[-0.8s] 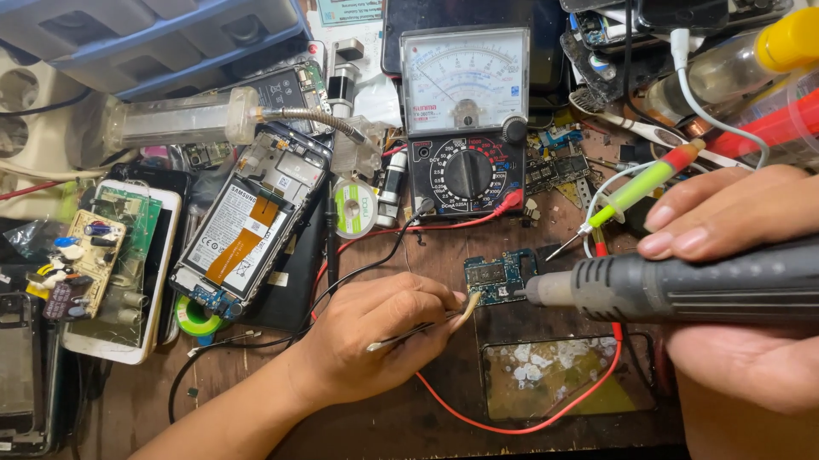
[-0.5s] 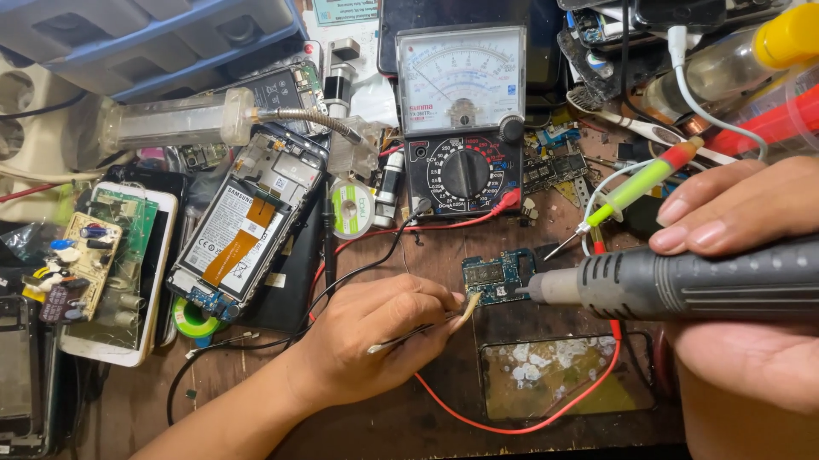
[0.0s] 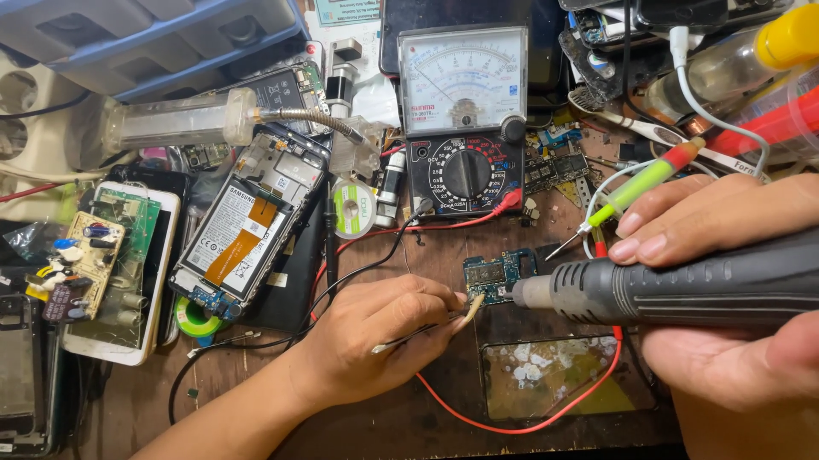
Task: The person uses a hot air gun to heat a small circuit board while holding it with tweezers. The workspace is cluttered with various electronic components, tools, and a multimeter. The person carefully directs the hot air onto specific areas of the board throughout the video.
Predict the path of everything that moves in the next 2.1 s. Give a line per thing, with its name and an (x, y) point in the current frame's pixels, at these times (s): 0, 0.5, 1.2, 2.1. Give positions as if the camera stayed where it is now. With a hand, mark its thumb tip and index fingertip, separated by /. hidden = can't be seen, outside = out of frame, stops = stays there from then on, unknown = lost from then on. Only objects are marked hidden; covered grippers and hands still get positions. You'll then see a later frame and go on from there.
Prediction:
right hand: outside/(671, 255) (802, 332)/(768, 186) outside/(678, 249) outside/(678, 249)

